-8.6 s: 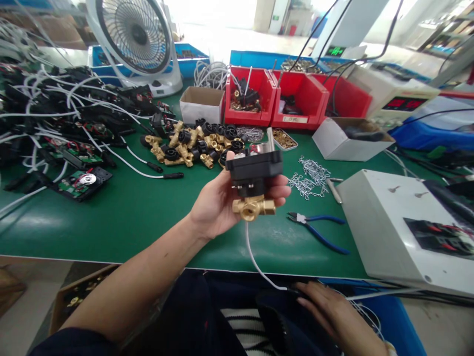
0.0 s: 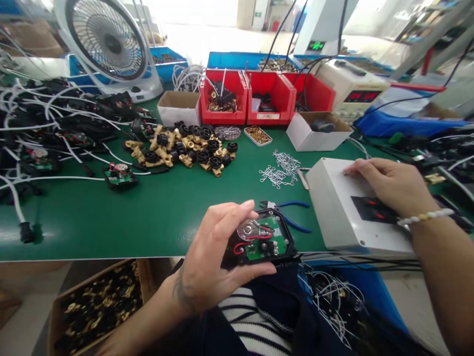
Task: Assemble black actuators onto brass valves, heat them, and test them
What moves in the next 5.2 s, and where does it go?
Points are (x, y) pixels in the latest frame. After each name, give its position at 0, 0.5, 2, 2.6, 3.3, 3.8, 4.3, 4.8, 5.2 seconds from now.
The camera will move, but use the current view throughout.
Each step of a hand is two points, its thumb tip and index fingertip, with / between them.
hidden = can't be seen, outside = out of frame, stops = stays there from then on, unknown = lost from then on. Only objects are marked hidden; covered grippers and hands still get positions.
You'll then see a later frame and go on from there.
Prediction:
black actuator with circuit board and white cable: (261, 238) (261, 247) (241, 214) (251, 213) (234, 203) (259, 207) (269, 204) (238, 202) (237, 200)
brass valve with black collar: hidden hidden (221, 173) (282, 232) (279, 247) (266, 250) (274, 235) (247, 222) (245, 219)
left hand: (274, 270)/(257, 199) (276, 282)/(235, 192) (229, 177)/(224, 168) (247, 210)/(256, 215) (234, 201)/(234, 183) (248, 217)/(253, 179) (285, 265)/(255, 187) (247, 227)/(230, 195) (244, 227)/(228, 194)
right hand: (356, 166)/(345, 172) (360, 164)/(350, 168) (253, 221)/(256, 204) (288, 245)/(280, 217) (299, 248)/(274, 235) (279, 247)/(258, 233) (284, 230)/(267, 219) (288, 186)/(291, 180) (278, 185)/(277, 183)

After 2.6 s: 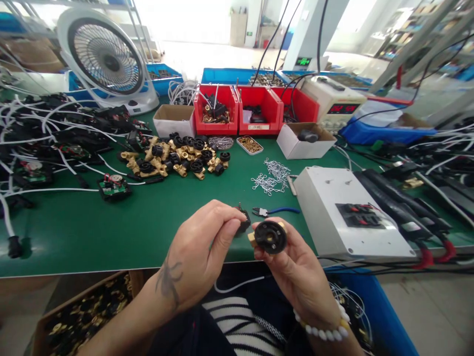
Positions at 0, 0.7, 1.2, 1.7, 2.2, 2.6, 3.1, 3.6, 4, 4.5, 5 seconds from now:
black actuator with circuit board and white cable: (240, 220) (225, 210) (246, 214) (257, 211) (230, 209) (229, 208) (236, 211) (246, 220) (247, 222) (236, 212) (234, 211)
brass valve with black collar: (268, 237) (265, 252) (253, 256) (261, 241) (238, 229) (237, 226) (242, 232) (255, 248) (255, 251) (241, 232) (240, 230)
small metal retaining clip: hidden hidden hidden hidden hidden (270, 190) (255, 199) (247, 223) (247, 227) (237, 218) (236, 216)
left hand: (234, 218)/(243, 222) (224, 208)/(226, 191) (235, 225)/(238, 188) (271, 270)/(241, 195) (238, 234)/(222, 203) (236, 233)/(220, 202) (244, 240)/(228, 202) (255, 258)/(241, 208) (256, 261)/(241, 210) (243, 240)/(230, 202) (239, 235)/(229, 201)
right hand: (273, 249)/(266, 223) (282, 252)/(261, 241) (264, 252)/(246, 239) (269, 235)/(256, 225) (277, 193)/(280, 187) (269, 191)/(268, 190) (259, 192)/(257, 192) (253, 218)/(251, 220) (257, 222)/(252, 228) (270, 219)/(274, 204) (328, 100)/(315, 133)

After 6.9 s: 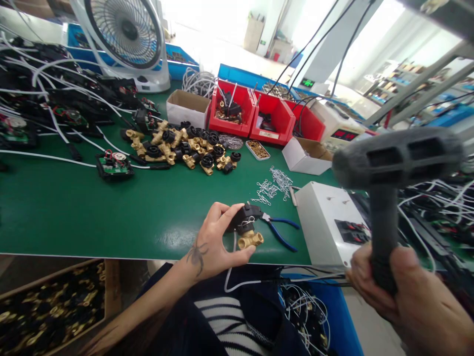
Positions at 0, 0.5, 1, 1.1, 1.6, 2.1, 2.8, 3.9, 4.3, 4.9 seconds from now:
dark grey mallet: (389, 188) (282, 228) (391, 194) (307, 216) (304, 205) (236, 185) (343, 157) (322, 221) (377, 215) (325, 223)
right hand: (361, 246)/(351, 287) (328, 262)/(341, 298) (361, 254)/(345, 288) (333, 263)/(338, 295) (311, 255)/(322, 276) (257, 224)/(254, 227) (317, 224)/(307, 229) (338, 261)/(339, 288) (353, 255)/(340, 282) unknown

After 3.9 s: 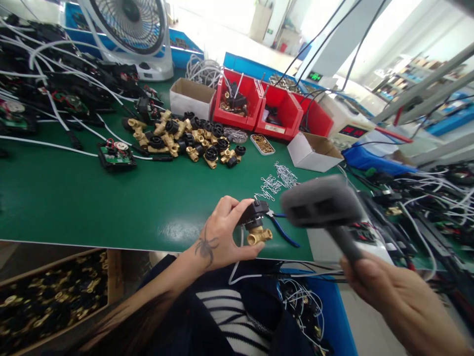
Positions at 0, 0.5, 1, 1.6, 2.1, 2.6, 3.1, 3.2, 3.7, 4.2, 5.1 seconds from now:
dark grey mallet: (330, 218) (391, 213) (333, 220) (288, 225) (387, 216) (288, 223) (380, 219) (284, 223) (354, 216) (280, 222) (341, 216)
right hand: (346, 259)/(344, 285) (362, 253)/(345, 279) unknown

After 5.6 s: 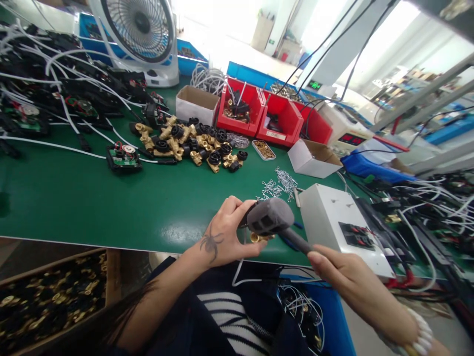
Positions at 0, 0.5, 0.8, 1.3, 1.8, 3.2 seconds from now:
black actuator with circuit board and white cable: (247, 216) (254, 216) (256, 217) (293, 226) (302, 226) (293, 240)
brass valve with black collar: (258, 236) (262, 238) (263, 242) (297, 265) (306, 266) (300, 284)
dark grey mallet: (280, 225) (274, 154) (264, 167) stops
small metal retaining clip: (258, 224) (257, 226) (259, 230) (296, 248) (305, 247) hidden
left hand: (263, 241)/(260, 204) (262, 243)/(258, 208) (263, 248)/(256, 217) (295, 265)/(288, 245) (287, 245)/(300, 239) (312, 261)/(283, 217)
right hand: (308, 245)/(318, 270) (272, 169)/(276, 166) (277, 180)/(277, 171) (302, 243)/(298, 209) (311, 239)/(308, 212) (335, 191)/(332, 196)

